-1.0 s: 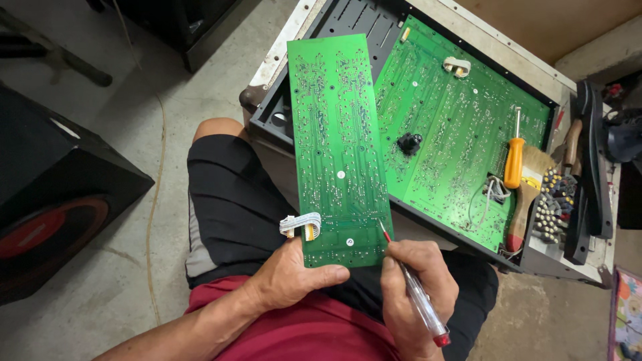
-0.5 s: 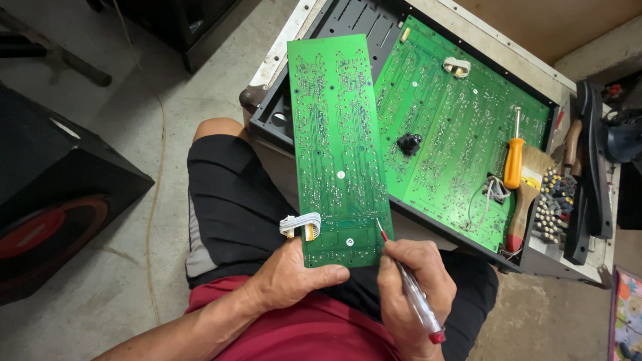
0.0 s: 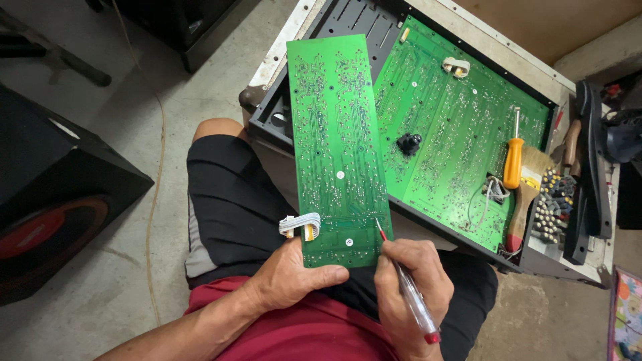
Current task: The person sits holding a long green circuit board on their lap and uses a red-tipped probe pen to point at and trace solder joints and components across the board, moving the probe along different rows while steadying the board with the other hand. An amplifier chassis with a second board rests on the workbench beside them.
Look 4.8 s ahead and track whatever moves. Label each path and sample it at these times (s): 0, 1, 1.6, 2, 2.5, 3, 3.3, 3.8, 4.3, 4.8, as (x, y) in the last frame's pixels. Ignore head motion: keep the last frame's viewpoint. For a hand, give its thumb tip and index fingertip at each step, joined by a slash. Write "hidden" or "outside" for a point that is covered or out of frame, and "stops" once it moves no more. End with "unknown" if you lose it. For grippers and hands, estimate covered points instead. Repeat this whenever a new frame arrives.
right hand: (383, 253)/(390, 247) (383, 255)/(389, 247) (391, 260)/(401, 250) (399, 261)/(410, 251) (397, 258)/(408, 252) (397, 258)/(405, 245) (394, 258)/(408, 248) (395, 258)/(403, 251) (389, 255)/(405, 250) (384, 252)/(399, 249)

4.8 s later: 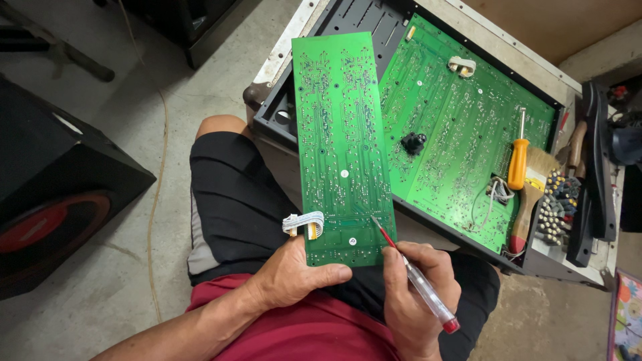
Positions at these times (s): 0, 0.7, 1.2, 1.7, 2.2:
clear probe pen with red tip: (413, 275) (419, 282) (405, 286) stops

